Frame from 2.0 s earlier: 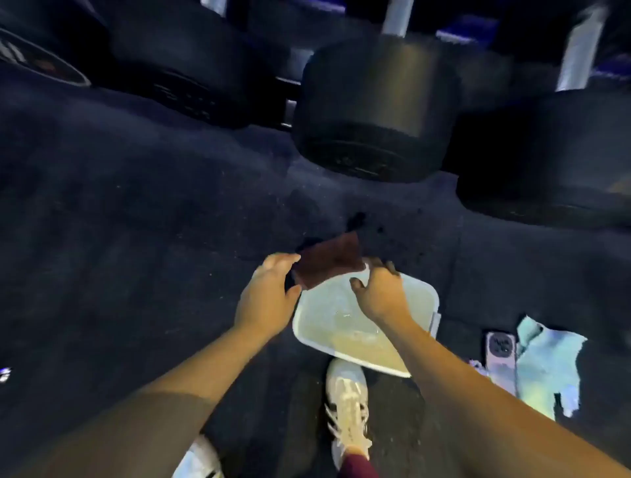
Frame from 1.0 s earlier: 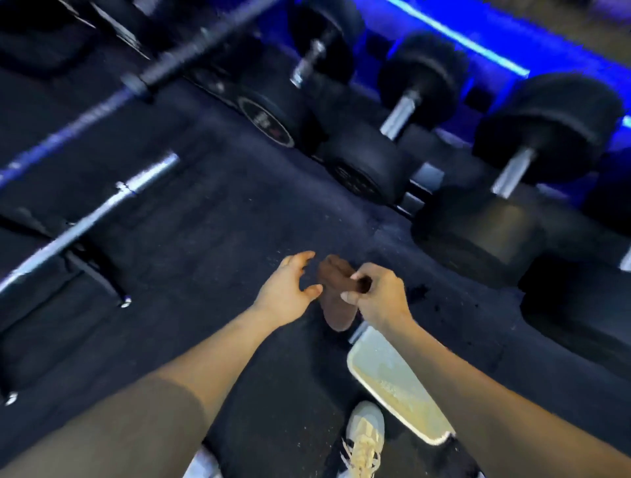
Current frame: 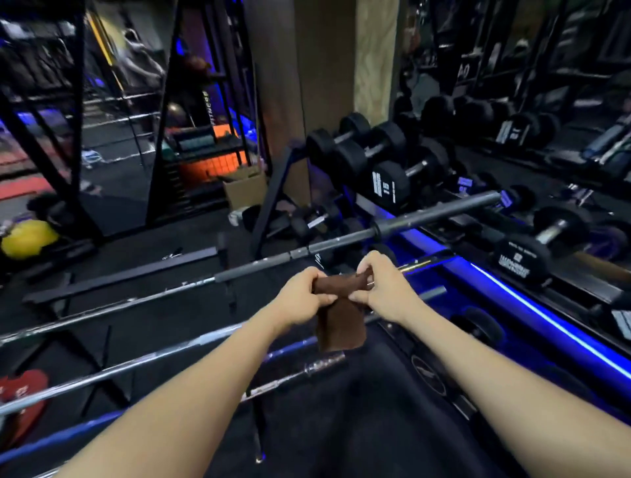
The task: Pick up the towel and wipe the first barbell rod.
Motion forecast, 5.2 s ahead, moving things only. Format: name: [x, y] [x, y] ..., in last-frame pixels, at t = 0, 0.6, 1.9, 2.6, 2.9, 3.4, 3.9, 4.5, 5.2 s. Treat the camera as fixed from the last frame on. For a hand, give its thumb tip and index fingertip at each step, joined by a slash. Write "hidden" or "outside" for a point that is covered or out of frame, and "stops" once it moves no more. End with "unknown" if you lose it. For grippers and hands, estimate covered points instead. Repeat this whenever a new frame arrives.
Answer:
brown towel: [340, 311] [392, 211] [404, 218] [423, 212] [404, 208] [454, 201] [460, 196] [467, 193] [445, 205]
left hand: [333, 300]/[328, 288] [377, 207]/[382, 203] [388, 232]/[374, 218] [388, 233]/[372, 221] [388, 234]/[377, 229] [413, 224]/[403, 210] [417, 226]/[411, 214] [416, 227]/[411, 214] [412, 224]/[406, 217]
right hand: [351, 298]/[359, 274] [385, 221]/[388, 190] [413, 248]/[402, 226] [420, 235]/[409, 213] [399, 226]/[389, 209] [454, 207]/[445, 199] [463, 209]/[449, 197] [467, 213]/[458, 193] [449, 213]/[440, 201]

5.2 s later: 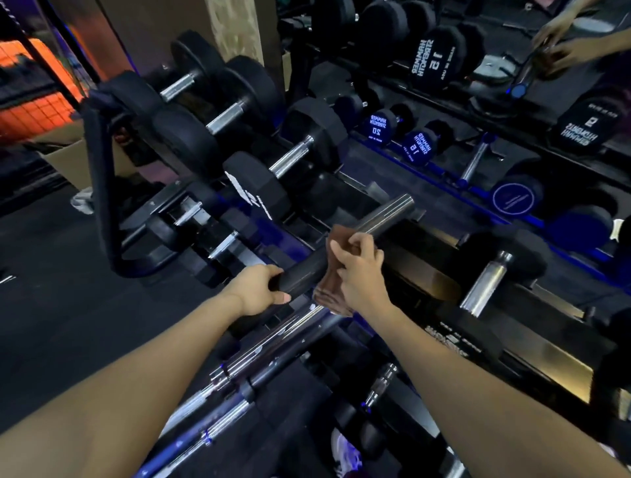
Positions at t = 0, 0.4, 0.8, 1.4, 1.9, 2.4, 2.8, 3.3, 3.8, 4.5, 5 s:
brown towel: [337, 270] [289, 306] [338, 248] [303, 280] [276, 293] [268, 300] [341, 247] [403, 218] [354, 260] [247, 345] [277, 297]
left hand: [289, 297]/[283, 272] [253, 347]/[238, 294] [250, 343]/[232, 299] [238, 331]/[224, 309] [229, 318]/[221, 308] [226, 304]/[224, 300] [295, 292]/[290, 261] [304, 285]/[302, 249] [290, 292]/[286, 258] [231, 345]/[215, 302] [228, 323]/[224, 313]
right hand: [349, 267]/[334, 241] [291, 308]/[276, 276] [338, 263]/[323, 240] [308, 296]/[291, 275] [282, 311]/[264, 291] [276, 325]/[254, 298] [342, 273]/[332, 241] [412, 223]/[404, 193] [361, 259]/[356, 230] [252, 345]/[234, 312] [280, 319]/[267, 283]

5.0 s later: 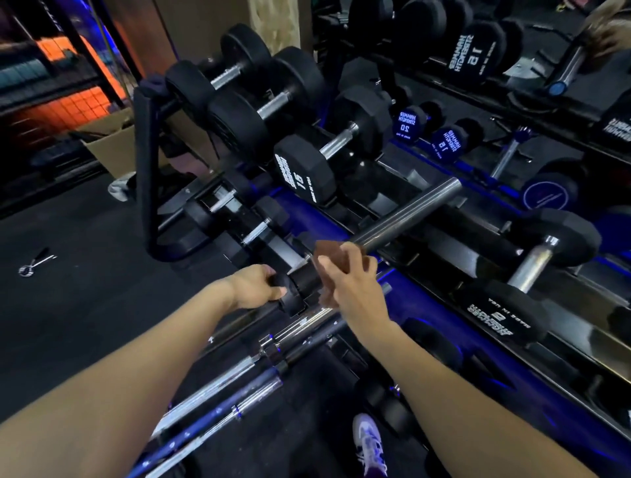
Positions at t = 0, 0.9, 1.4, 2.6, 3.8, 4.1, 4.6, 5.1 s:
brown towel: [331, 268] [449, 205] [390, 246] [316, 289] [348, 274] [355, 268] [346, 256] [363, 237]
left hand: [285, 291]/[278, 283] [365, 252]/[362, 220] [343, 259]/[344, 232] [284, 289]/[273, 275] [316, 263]/[315, 237] [332, 231]/[320, 242] [302, 287]/[287, 264] [299, 307]/[279, 268]
right hand: [333, 289]/[322, 255] [454, 206]/[459, 174] [394, 242]/[387, 211] [320, 306]/[302, 277] [350, 269]/[337, 242] [357, 247]/[345, 254] [357, 256]/[346, 228] [358, 233]/[361, 221]

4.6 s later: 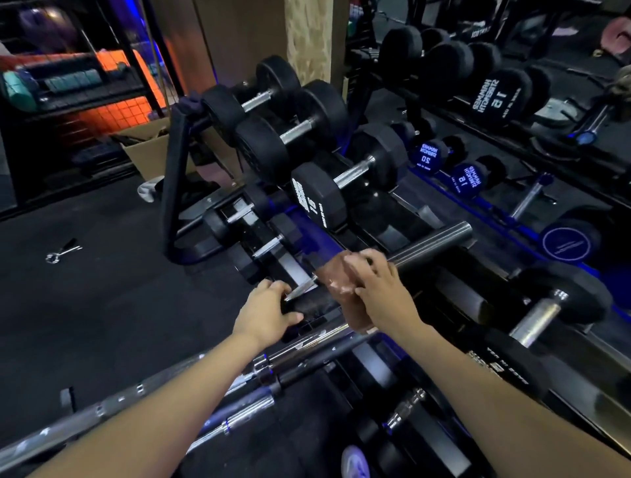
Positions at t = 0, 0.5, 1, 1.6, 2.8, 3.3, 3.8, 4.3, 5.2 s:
brown towel: [347, 287] [367, 268] [299, 294] [334, 288] [459, 242] [387, 268] [305, 306] [354, 285] [433, 269]
left hand: [300, 312]/[289, 288] [295, 332]/[281, 290] [290, 329]/[281, 294] [285, 316]/[277, 298] [356, 285]/[372, 256] [342, 288]/[346, 268] [288, 336]/[277, 296] [313, 295]/[311, 266] [363, 286]/[374, 257]
right hand: [358, 288]/[350, 259] [362, 264]/[367, 252] [302, 314]/[286, 282] [345, 317]/[330, 280] [464, 251]/[462, 219] [392, 277]/[382, 247] [308, 332]/[295, 291] [366, 308]/[350, 269] [427, 270]/[448, 256]

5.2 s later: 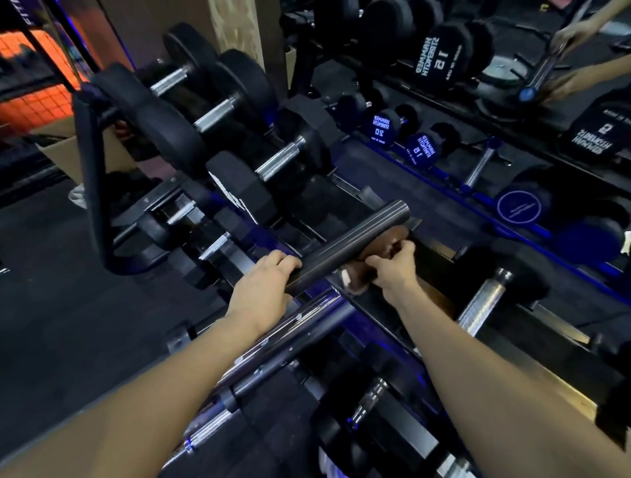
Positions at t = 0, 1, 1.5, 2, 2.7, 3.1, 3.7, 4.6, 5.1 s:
brown towel: [373, 259] [185, 374] [195, 397] [219, 395] [230, 321] [216, 383] [181, 396] [197, 398] [199, 396]
left hand: [290, 293]/[300, 257] [176, 344]/[180, 333] [181, 333]/[186, 322] [197, 358]/[189, 316] [191, 358]/[189, 324] [191, 353]/[191, 335] [191, 346]/[191, 332] [189, 334]/[193, 317] [193, 347]/[188, 312]
right hand: [366, 261]/[389, 243] [168, 377]/[185, 322] [205, 384]/[215, 375] [222, 384]/[232, 363] [233, 340]/[218, 298] [227, 382]/[217, 343] [185, 385]/[214, 349] [209, 385]/[219, 376] [210, 382]/[221, 370]

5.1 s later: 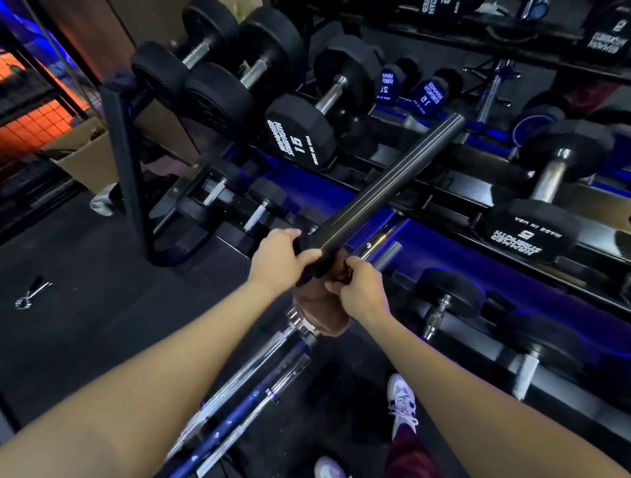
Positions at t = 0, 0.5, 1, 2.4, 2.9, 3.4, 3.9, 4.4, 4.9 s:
brown towel: [322, 297] [323, 298] [341, 304] [274, 298] [269, 303] [263, 300] [261, 307] [254, 317] [245, 323]
left hand: [317, 248]/[298, 227] [311, 248]/[295, 228] [267, 267]/[261, 261] [221, 340]/[210, 319] [218, 340]/[206, 316] [219, 340]/[208, 316] [220, 344]/[202, 325] [203, 358]/[188, 338] [204, 355]/[190, 338]
right hand: [329, 283]/[335, 273] [328, 284]/[332, 272] [339, 289]/[339, 264] [245, 268]/[262, 268] [240, 268]/[257, 275] [244, 271]/[259, 271] [240, 287]/[253, 282] [213, 297]/[235, 290] [210, 298]/[227, 291]

